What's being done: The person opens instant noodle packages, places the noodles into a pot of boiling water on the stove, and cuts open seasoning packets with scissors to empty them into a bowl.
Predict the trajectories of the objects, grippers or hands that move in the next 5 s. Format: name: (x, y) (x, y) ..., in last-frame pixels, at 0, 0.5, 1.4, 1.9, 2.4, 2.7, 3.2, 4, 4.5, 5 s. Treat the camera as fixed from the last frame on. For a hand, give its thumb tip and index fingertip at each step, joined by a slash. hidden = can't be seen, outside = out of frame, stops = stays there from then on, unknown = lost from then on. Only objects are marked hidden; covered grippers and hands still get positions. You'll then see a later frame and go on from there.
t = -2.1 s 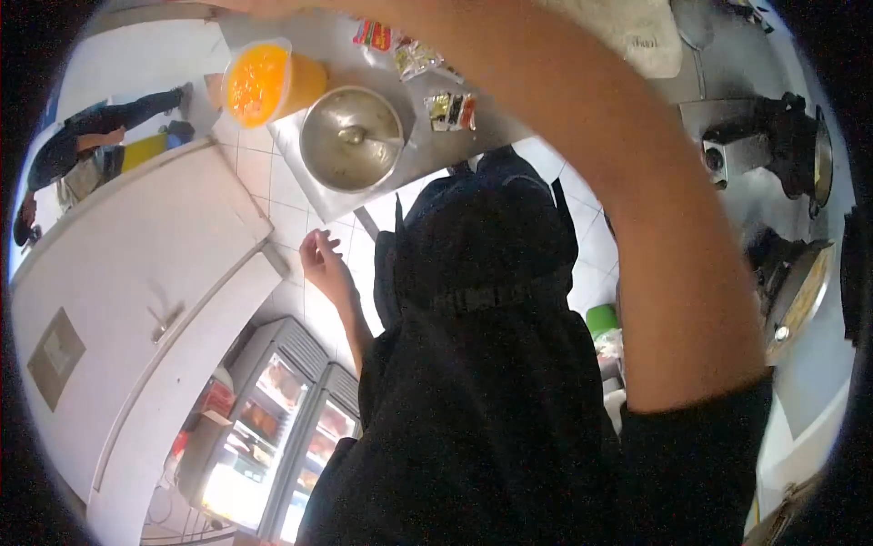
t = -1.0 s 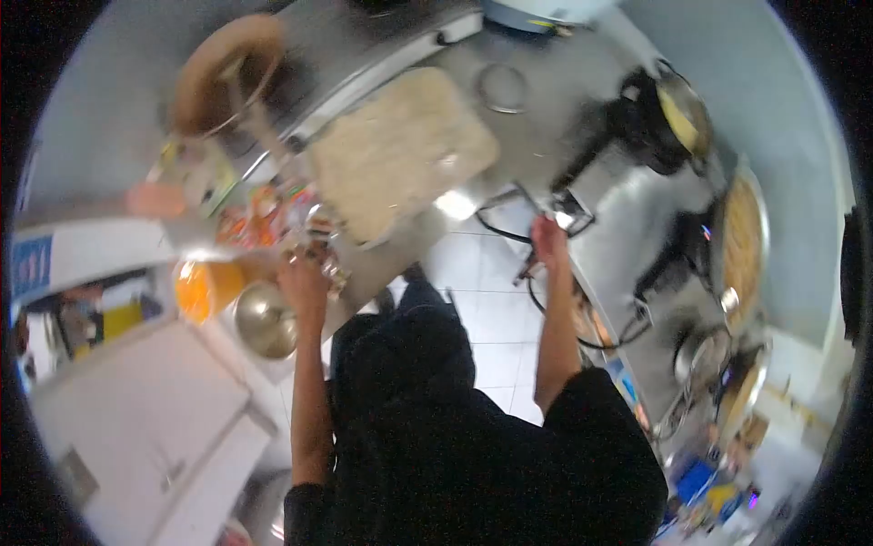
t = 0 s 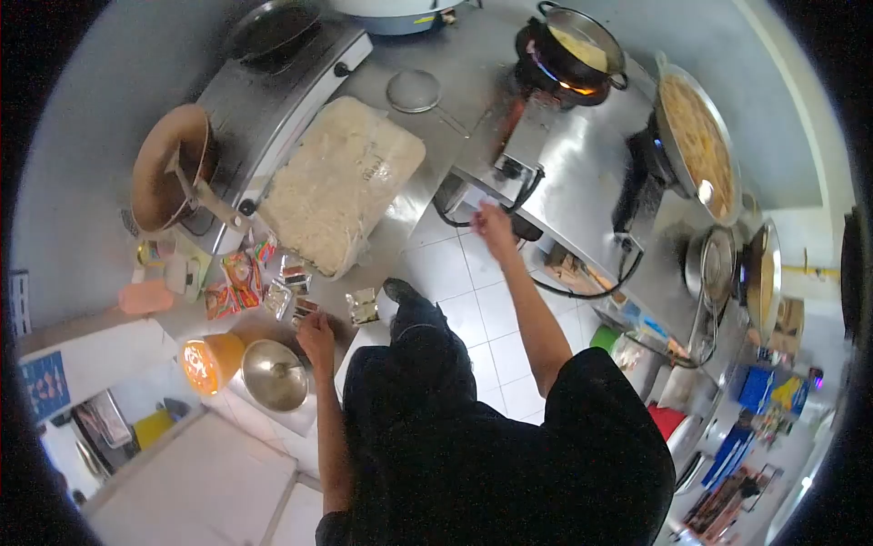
black-handled scissors: hidden hidden hidden hidden hidden (710, 429) (710, 429) (710, 429) (710, 427) (661, 452)
silver seasoning packet: (363, 306) (375, 297) (310, 319) (318, 329) (411, 351) (483, 352) (549, 343) (538, 367) (558, 384) (521, 398)
left hand: (329, 311)/(319, 310) (355, 304)/(338, 299) (363, 349)/(362, 345) (353, 343)/(355, 331) (473, 382)/(469, 381) (573, 406)/(567, 409) (633, 388)/(629, 389) (643, 404)/(640, 405) (663, 417)/(660, 416) (644, 440)/(645, 431)
right hand: (482, 200)/(478, 204) (386, 277)/(367, 282) (358, 305)/(356, 310) (363, 317)/(362, 312) (480, 382)/(480, 372) (567, 421)/(567, 414) (641, 431)/(641, 427) (702, 438)/(705, 437) (706, 429)/(705, 428) (656, 458)/(650, 453)

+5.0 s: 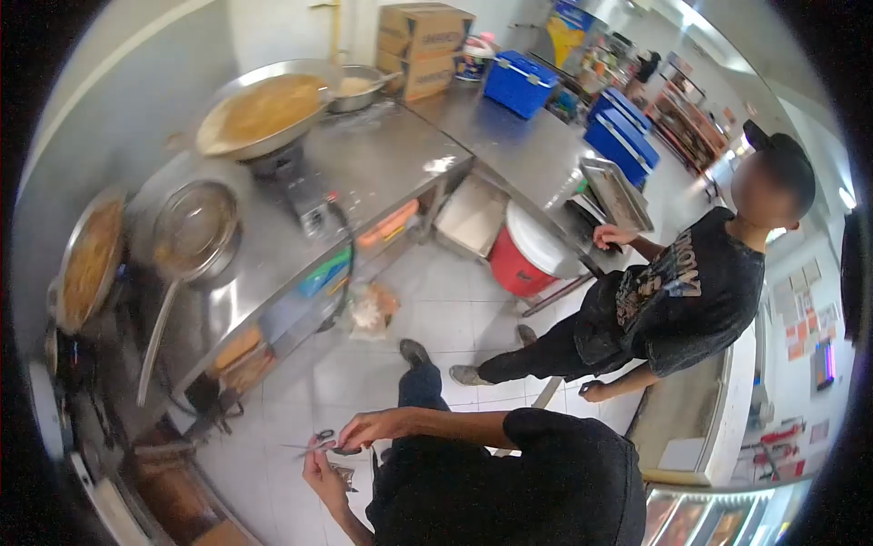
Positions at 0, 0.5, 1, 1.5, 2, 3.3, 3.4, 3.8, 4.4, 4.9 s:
black-handled scissors: (321, 444) outside outside outside hidden hidden hidden hidden outside outside
silver seasoning packet: (342, 476) outside outside outside hidden outside hidden hidden hidden hidden
left hand: (317, 444)/(314, 431) outside outside unknown
right hand: (353, 440)/(344, 442) outside outside outside unknown

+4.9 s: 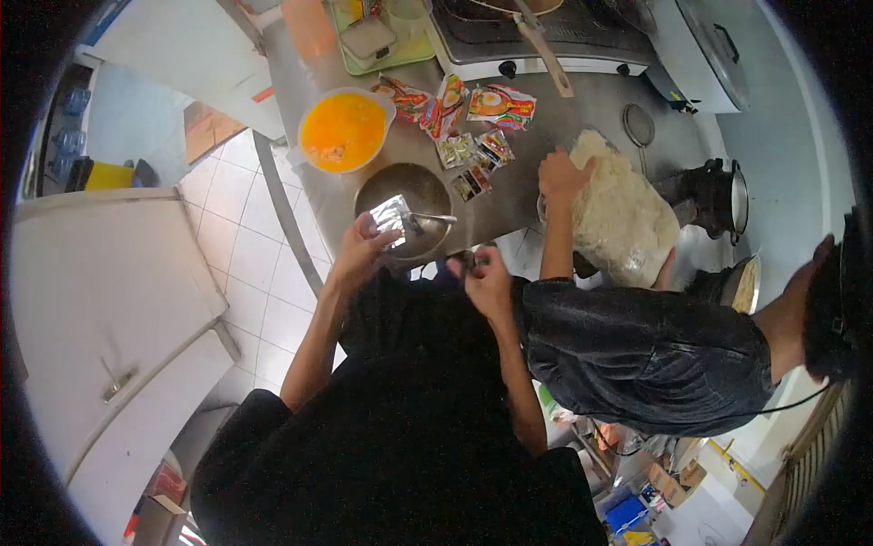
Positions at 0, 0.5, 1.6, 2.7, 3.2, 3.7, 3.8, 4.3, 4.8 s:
black-handled scissors: (471, 259) (526, 190) stops
silver seasoning packet: (391, 217) (396, 206) (407, 195) (410, 200) (401, 210) (387, 189) (387, 186) (396, 202) (532, 151)
left hand: (399, 229)/(393, 211) (396, 205)/(395, 197) (398, 189)/(403, 180) (418, 198)/(411, 192) (404, 198)/(403, 180) (402, 203)/(401, 184) (396, 203)/(394, 182) (389, 218)/(390, 206) (532, 110)/(533, 98)
right hand: (445, 265)/(466, 255) (468, 200)/(476, 193) (426, 182)/(425, 178) (422, 200)/(426, 197) (441, 208)/(446, 206) (396, 206)/(402, 217) (395, 203)/(399, 213) (396, 203)/(395, 204) (540, 153)/(548, 148)

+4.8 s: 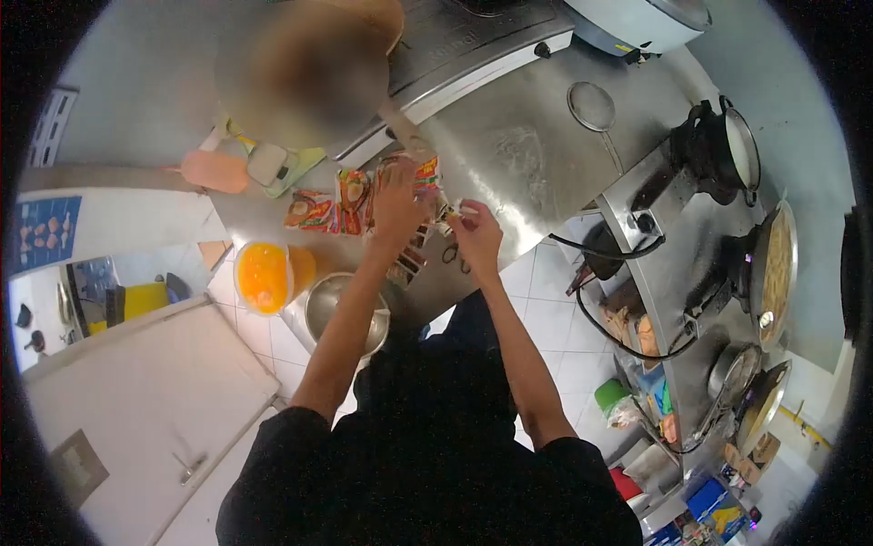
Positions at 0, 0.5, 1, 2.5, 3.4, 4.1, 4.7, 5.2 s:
black-handled scissors: (454, 253) (454, 253) (454, 253) hidden hidden (481, 247) (425, 344) (374, 353)
silver seasoning packet: hidden hidden hidden (408, 289) (347, 325) (343, 296) (333, 300) (315, 322)
red and white noodle wrapper: (420, 175) (421, 167) (426, 172) (426, 155) stops
dark sauce and oil sachet: hidden hidden hidden (469, 239) (462, 222) stops
left hand: (420, 177)/(415, 164) (427, 164)/(423, 156) (424, 157)/(421, 156) outside (345, 321)/(353, 321) (347, 303)/(348, 293) (337, 305)/(332, 289) (323, 330)/(316, 316)
right hand: (453, 215)/(464, 202) (444, 168)/(441, 158) (452, 169)/(441, 156) (424, 284)/(419, 286) (435, 278)/(436, 274) (475, 252)/(496, 239) (409, 358)/(413, 335) (359, 374)/(374, 353)

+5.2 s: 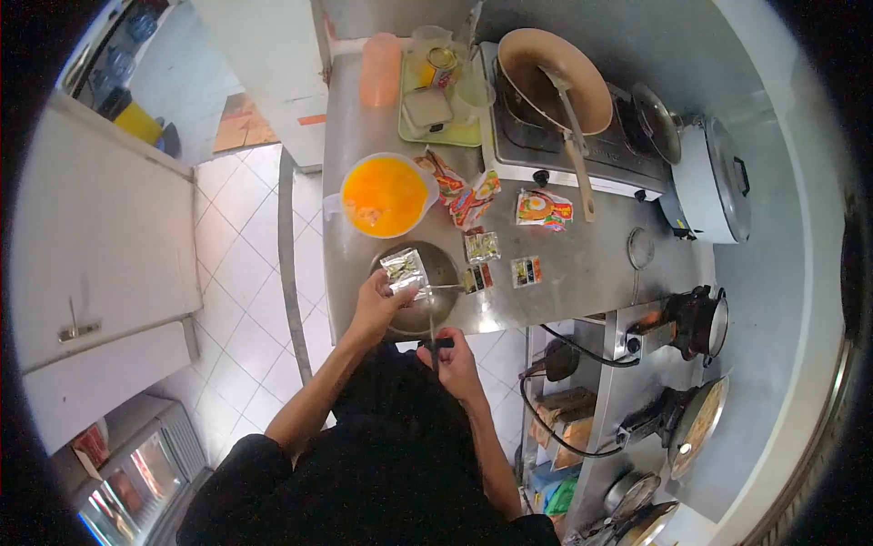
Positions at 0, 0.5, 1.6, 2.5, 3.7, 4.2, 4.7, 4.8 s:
black-handled scissors: (434, 334) (419, 328) (484, 287) (498, 293) stops
left hand: (414, 284)/(405, 267) (405, 299)/(399, 281) (411, 288)/(407, 275) (406, 264)/(407, 259) (405, 270)/(408, 253) (402, 266)/(404, 248) (405, 274)/(409, 261) (408, 278)/(410, 267)
right hand: (419, 346)/(438, 334) (403, 344)/(423, 334) (469, 285)/(472, 281) (565, 241)/(569, 240) (431, 271)/(429, 268) (432, 268)/(431, 263) stops

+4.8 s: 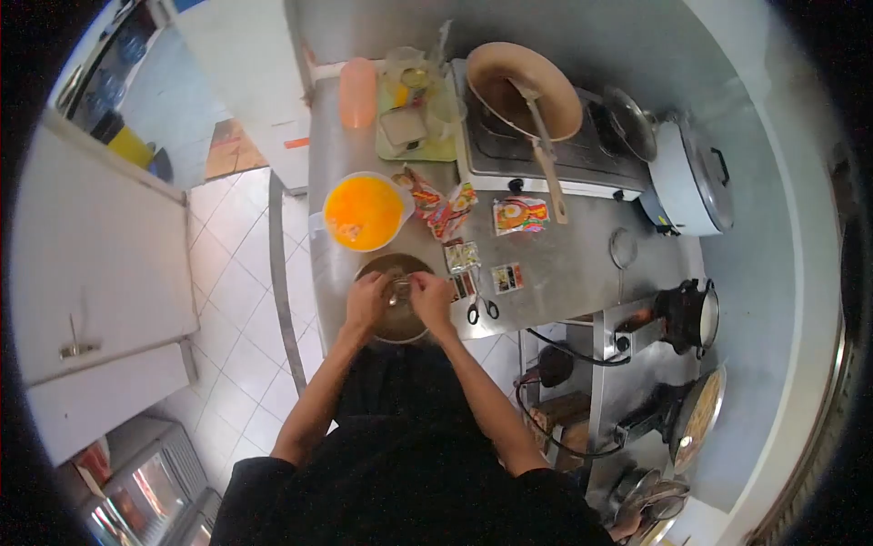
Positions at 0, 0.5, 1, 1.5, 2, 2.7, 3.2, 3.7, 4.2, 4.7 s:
black-handled scissors: (480, 299) (480, 299) (480, 299) (480, 299) (480, 299) hidden hidden (479, 300) (468, 344) (428, 338)
silver seasoning packet: (400, 288) (435, 269) (541, 224) hidden hidden hidden hidden hidden hidden hidden
silver seasoning packet: (461, 255) (461, 255) (461, 255) (461, 256) (461, 256) (434, 300) (429, 297) (397, 286) stops
left hand: (390, 289)/(392, 279) (412, 292)/(415, 277) (524, 229)/(531, 201) (508, 226)/(508, 208) (466, 246)/(461, 243) (400, 276)/(414, 277) (425, 310)/(415, 281) (411, 296)/(410, 293) (413, 296)/(409, 289) (410, 304)/(403, 289)
right hand: (414, 274)/(415, 272) (447, 269)/(439, 270) (546, 215)/(547, 213) (561, 230)/(557, 227) (475, 249)/(483, 243) (463, 290)/(459, 291) (454, 288)/(453, 289) (479, 315)/(495, 299) (471, 340)/(460, 335) (417, 353)/(433, 337)

